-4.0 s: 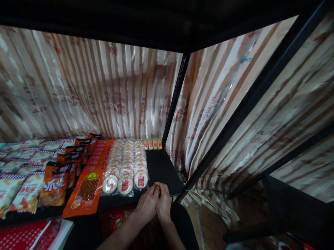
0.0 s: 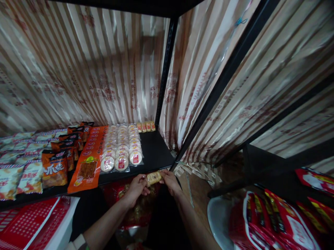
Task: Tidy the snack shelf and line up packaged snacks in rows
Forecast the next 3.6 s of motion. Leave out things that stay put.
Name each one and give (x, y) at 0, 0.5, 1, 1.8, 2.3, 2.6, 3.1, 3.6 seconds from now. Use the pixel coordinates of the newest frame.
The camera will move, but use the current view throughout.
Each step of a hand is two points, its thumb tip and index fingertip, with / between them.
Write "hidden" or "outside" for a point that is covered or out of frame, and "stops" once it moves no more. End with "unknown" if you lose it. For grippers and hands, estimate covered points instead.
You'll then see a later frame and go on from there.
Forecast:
small yellow snack packet: (154, 178) (157, 172) (155, 167) (151, 164) (152, 163) (152, 160) (153, 157) (154, 153)
left hand: (148, 179)/(148, 178) (152, 175)/(151, 172) (150, 168)/(152, 164) (148, 156)/(148, 156) (146, 161)/(146, 155) (148, 163)/(148, 156) (154, 163)/(153, 156) (153, 158)/(153, 154)
right hand: (159, 171)/(159, 175) (164, 167)/(163, 171) (165, 166)/(162, 168) (160, 171)/(155, 169) (161, 168)/(158, 168) (161, 161)/(158, 161) (157, 154)/(155, 153) (157, 150)/(158, 149)

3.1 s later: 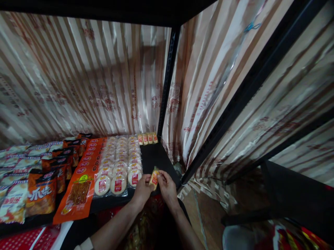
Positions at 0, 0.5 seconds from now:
left hand: (156, 186)/(154, 177) (154, 179)/(155, 174)

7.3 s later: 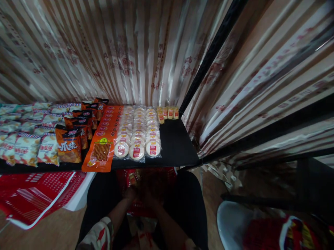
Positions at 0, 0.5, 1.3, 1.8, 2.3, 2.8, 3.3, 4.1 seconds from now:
small yellow snack packet: (133, 179) (134, 180) (137, 183) (147, 179) (157, 179) (163, 178) (167, 177) (168, 177)

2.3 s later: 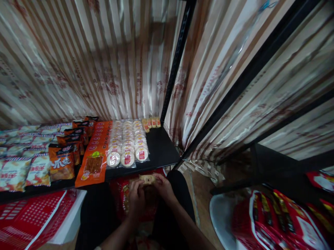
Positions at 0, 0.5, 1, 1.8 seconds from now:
small yellow snack packet: (148, 179) (151, 175) (154, 173) (155, 173)
left hand: (139, 186)/(144, 184) (144, 185)/(145, 178) (145, 184)/(147, 177) (147, 183)/(148, 172)
right hand: (152, 181)/(152, 177) (156, 177)/(156, 171) (159, 174)/(158, 168) (161, 173)/(159, 168)

